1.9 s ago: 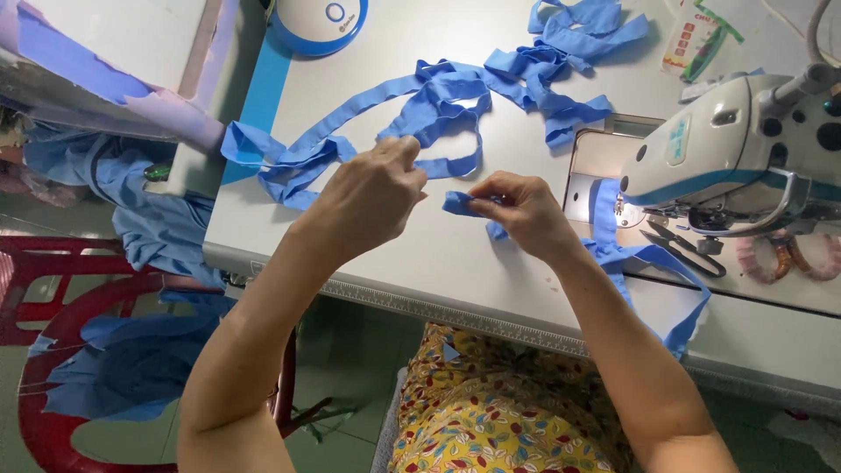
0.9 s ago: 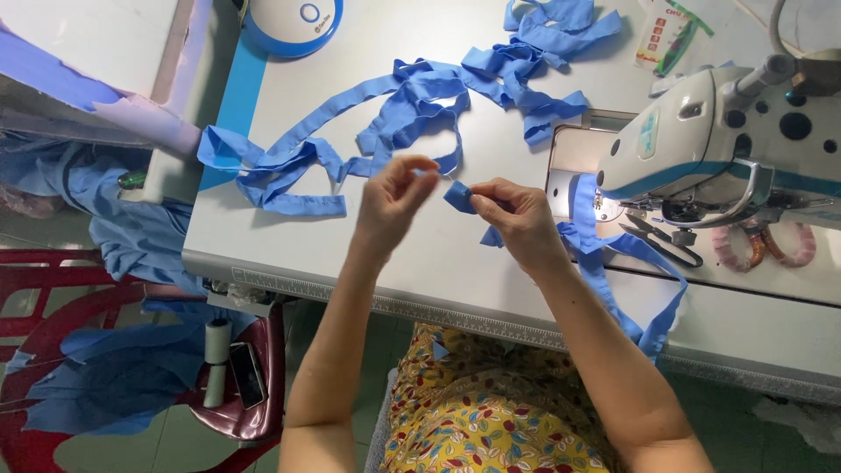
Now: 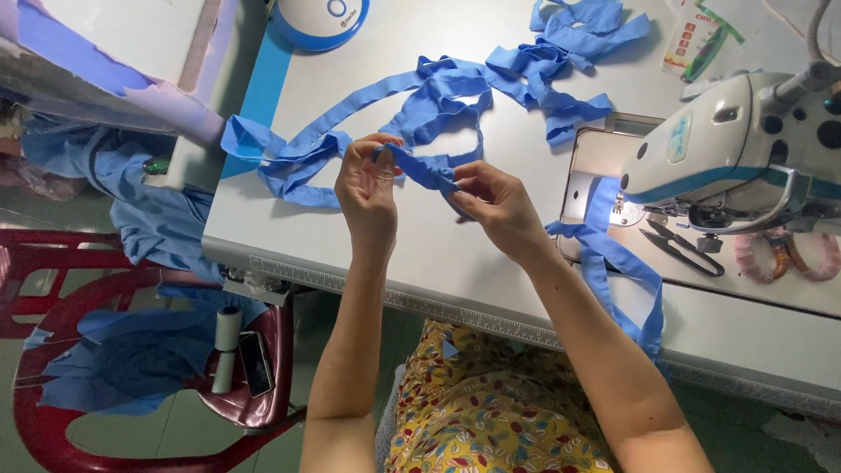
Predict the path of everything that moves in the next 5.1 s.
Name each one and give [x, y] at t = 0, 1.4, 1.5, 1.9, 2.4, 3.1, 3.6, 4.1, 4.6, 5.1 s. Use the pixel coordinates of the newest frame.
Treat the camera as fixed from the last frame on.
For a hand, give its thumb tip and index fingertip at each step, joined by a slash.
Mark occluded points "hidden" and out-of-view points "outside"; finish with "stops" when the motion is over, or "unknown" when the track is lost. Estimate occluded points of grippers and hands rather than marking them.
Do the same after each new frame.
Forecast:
long blue fabric strip: [449, 187] [454, 264] [452, 245] [483, 249] [484, 236] [483, 245] [445, 216] [456, 249] [425, 228] [470, 240]
left hand: [384, 147]/[396, 151] [385, 175]/[396, 176] [383, 180]/[395, 182] [393, 184]/[404, 188] [389, 170]/[394, 175] [362, 145]/[371, 150] [331, 166]/[339, 173] [345, 146]/[349, 145] [308, 143]/[314, 148] [326, 144]/[329, 146]
right hand: [449, 197]/[443, 181] [433, 242]/[440, 232] [439, 241]/[451, 233] [440, 215]/[436, 224] [462, 229]/[451, 224] [432, 198]/[408, 222] [413, 219]/[409, 210] [462, 257]/[449, 238] [436, 232]/[436, 233] [470, 262]/[465, 221]

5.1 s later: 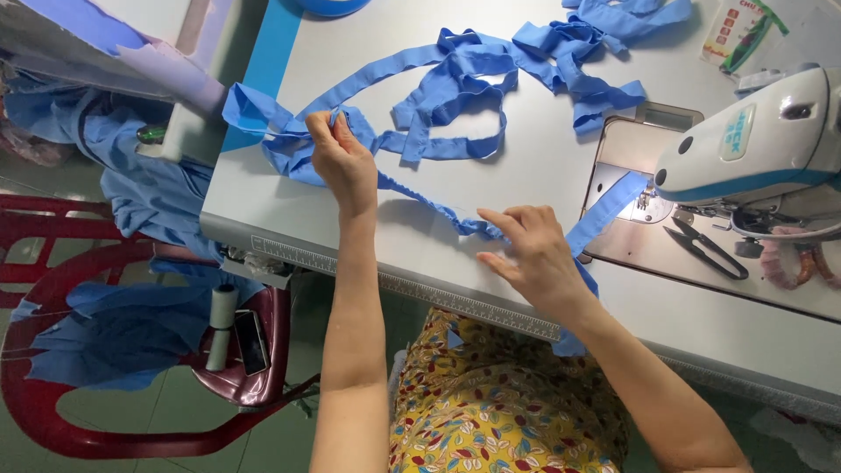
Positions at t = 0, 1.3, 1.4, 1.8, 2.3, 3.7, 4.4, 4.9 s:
long blue fabric strip: [484, 230] [469, 236] [473, 222] [483, 223] [486, 205] [508, 265] [549, 268] [534, 279]
left hand: [335, 119]/[338, 122] [318, 119]/[322, 124] [321, 110]/[326, 114] [316, 109]/[321, 111] [276, 120]/[281, 122] [477, 168]/[478, 168] [472, 182]/[476, 185] [439, 132]/[444, 142]
right hand: [482, 252]/[480, 210] [479, 236]/[476, 238] [496, 228]/[493, 230] [500, 225]/[507, 208] [498, 218]/[484, 211] [498, 199]/[491, 191] [547, 219]/[539, 221] [534, 227]/[528, 226]

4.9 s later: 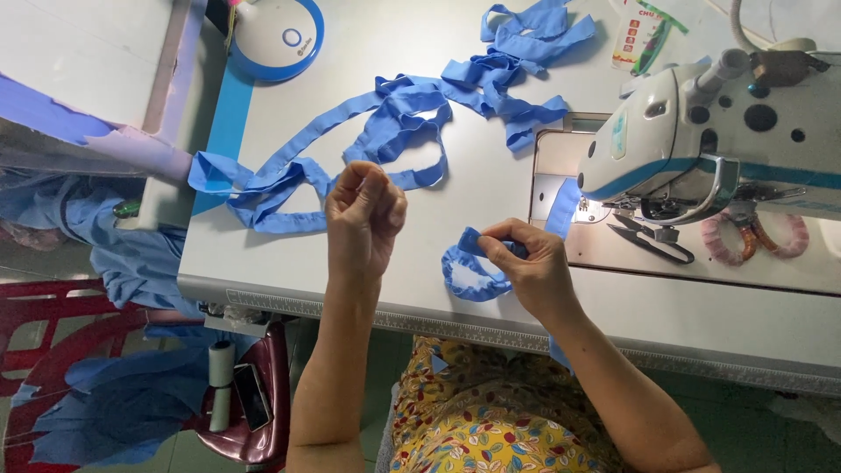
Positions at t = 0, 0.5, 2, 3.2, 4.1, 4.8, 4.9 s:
long blue fabric strip: [489, 290] [471, 290] [469, 279] [464, 284] [398, 254] [333, 263] [350, 258]
left hand: [374, 169]/[380, 177] [455, 229]/[451, 214] [438, 205]/[434, 210] [359, 180]/[368, 184] [258, 178]/[277, 185] [184, 190]/[209, 193] [208, 195]/[228, 199]
right hand: [481, 242]/[475, 241] [462, 233]/[458, 230] [424, 230]/[422, 213] [447, 242]/[437, 241] [421, 263]/[414, 231] [353, 265]/[342, 262] [365, 258]/[356, 248]

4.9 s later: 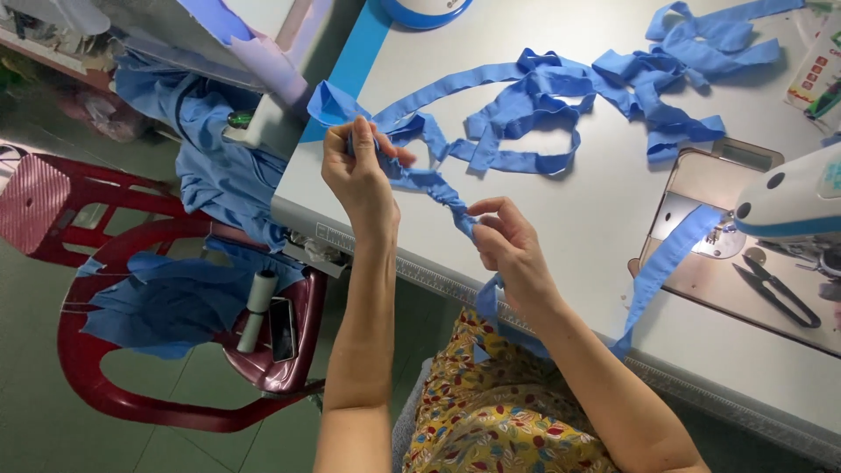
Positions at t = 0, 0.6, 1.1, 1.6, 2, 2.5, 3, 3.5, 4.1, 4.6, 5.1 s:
long blue fabric strip: [465, 223] [499, 239] [559, 240] [528, 227] [538, 216] [534, 236] [556, 243] [545, 215] [543, 220] [594, 239] [557, 199]
left hand: [354, 122]/[370, 131] [428, 140]/[438, 149] [425, 85]/[436, 95] [433, 80]/[441, 92] [391, 82]/[404, 91] [391, 86]/[404, 98] [390, 72]/[399, 79] [401, 74]/[408, 87] [394, 75]/[399, 84] [451, 82]/[453, 93] [463, 84]/[465, 92]
right hand: [475, 228]/[466, 216] [509, 241]/[504, 235] [574, 267]/[559, 256] [524, 246]/[543, 226] [556, 225]/[548, 218] [550, 238]/[539, 241] [623, 284]/[610, 275] [565, 220]/[557, 213] [569, 240]/[561, 233] [658, 285]/[651, 278] [578, 214]/[575, 198]

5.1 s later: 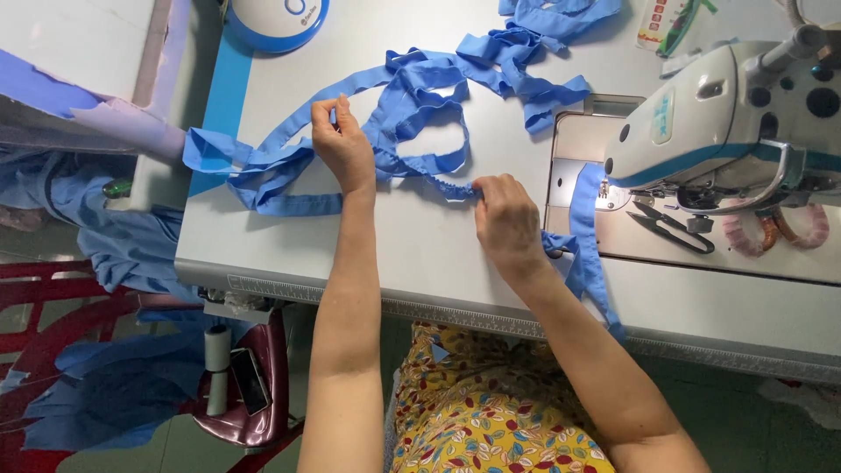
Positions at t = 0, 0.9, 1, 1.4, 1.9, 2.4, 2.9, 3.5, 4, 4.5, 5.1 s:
long blue fabric strip: [461, 192] [471, 219] [476, 222] [500, 220] [527, 222] [451, 231] [481, 192] [496, 248] [499, 200] [500, 199] [474, 222]
left hand: [338, 101]/[344, 109] [317, 105]/[329, 117] [321, 105]/[330, 112] [325, 108]/[334, 115] [412, 122]/[418, 125] [415, 145]/[420, 151] [452, 165]/[453, 169] [399, 200]/[401, 201] [402, 162]/[413, 177] [363, 128]/[369, 142] [290, 112]/[306, 124]
right hand: [484, 201]/[476, 188] [489, 229]/[479, 226] [497, 236]/[487, 231] [547, 245]/[540, 239] [421, 182]/[430, 137] [434, 195]/[430, 193] [443, 207]/[452, 155] [463, 218]/[457, 215] [449, 215]/[444, 209] [454, 215]/[445, 214] [479, 199]/[466, 206]

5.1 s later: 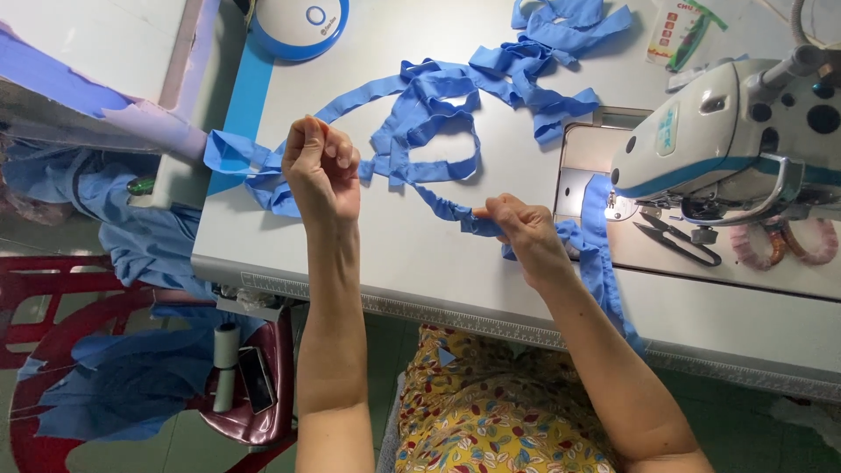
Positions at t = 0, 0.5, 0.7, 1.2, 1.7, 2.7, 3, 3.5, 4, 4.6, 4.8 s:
long blue fabric strip: [484, 226] [483, 226] [464, 222] [492, 231] [496, 213] [487, 230] [487, 229] [486, 233] [492, 241] [512, 221] [479, 198]
left hand: [309, 115]/[323, 127] [325, 124]/[337, 136] [311, 135]/[322, 144] [299, 139]/[311, 145] [344, 135]/[356, 143] [316, 129]/[327, 136] [311, 124]/[324, 129] [291, 114]/[305, 121] [271, 128]/[284, 131] [292, 130]/[305, 134] [291, 125]/[307, 131]
right hand: [489, 203]/[476, 210] [454, 224]/[449, 218] [473, 225]/[467, 220] [508, 238]/[502, 233] [507, 219]/[504, 204] [504, 233]/[497, 228] [506, 238]/[506, 230] [498, 233]/[495, 226] [520, 255]/[513, 249] [550, 246]/[544, 230] [495, 221]/[491, 203]

